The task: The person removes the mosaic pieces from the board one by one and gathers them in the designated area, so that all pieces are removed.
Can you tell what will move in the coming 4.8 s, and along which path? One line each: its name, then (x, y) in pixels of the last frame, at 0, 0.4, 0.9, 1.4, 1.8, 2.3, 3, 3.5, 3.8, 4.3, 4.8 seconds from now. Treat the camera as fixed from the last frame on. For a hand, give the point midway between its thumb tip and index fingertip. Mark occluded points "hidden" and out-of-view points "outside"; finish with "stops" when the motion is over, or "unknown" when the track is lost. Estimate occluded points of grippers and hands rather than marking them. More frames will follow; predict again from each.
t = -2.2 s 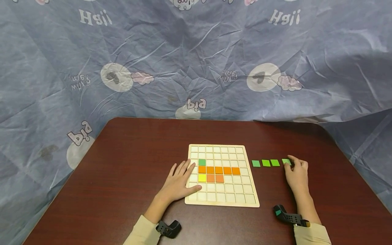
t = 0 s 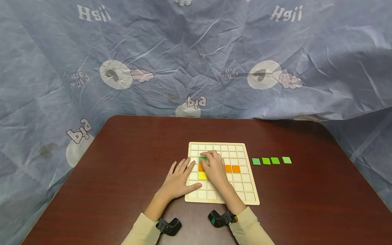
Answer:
green square mosaic tile: (202, 160) (202, 160) (203, 160) (203, 160) (204, 160) (212, 157) (251, 156) (291, 156) (300, 160) stops
right hand: (204, 158) (204, 160) (205, 159) (205, 160) (206, 160) (214, 156) (253, 153) (294, 153) (305, 157) stops

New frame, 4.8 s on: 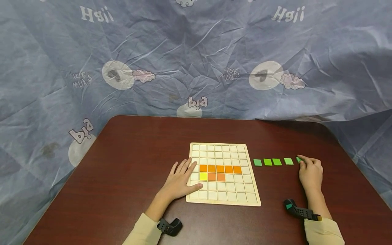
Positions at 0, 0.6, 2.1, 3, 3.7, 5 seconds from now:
right hand: (306, 159) (309, 159) (245, 163) (241, 169) stops

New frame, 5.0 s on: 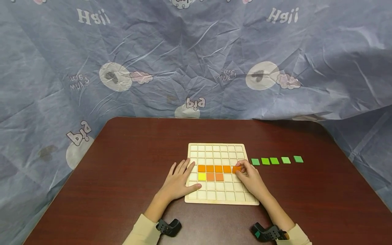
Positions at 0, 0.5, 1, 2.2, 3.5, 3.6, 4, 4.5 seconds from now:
orange square mosaic tile: (237, 169) (252, 166) (258, 170) stops
right hand: (240, 169) (255, 166) (263, 168) (263, 169) (235, 166) stops

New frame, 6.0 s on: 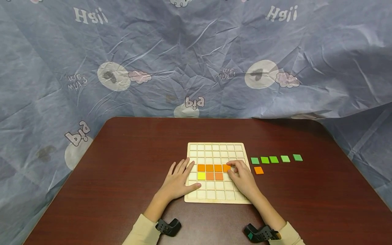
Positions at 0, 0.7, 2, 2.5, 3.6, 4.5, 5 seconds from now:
orange square mosaic tile: (227, 168) (228, 168) (269, 169) stops
right hand: (232, 168) (233, 168) (272, 167) (272, 167) (272, 168) (266, 165) (234, 168)

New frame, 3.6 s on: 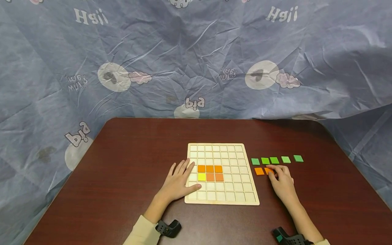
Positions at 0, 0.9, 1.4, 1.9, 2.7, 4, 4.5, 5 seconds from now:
right hand: (272, 169) (267, 166) (234, 169) (224, 166) (223, 168) stops

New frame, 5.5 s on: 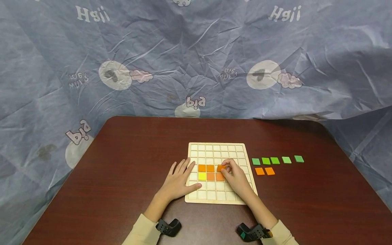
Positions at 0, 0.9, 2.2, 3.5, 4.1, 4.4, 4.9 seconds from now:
orange square mosaic tile: (221, 168) (263, 160) (280, 169) stops
right hand: (226, 168) (268, 159) (284, 167) (285, 166) (273, 164) (253, 167) (220, 167)

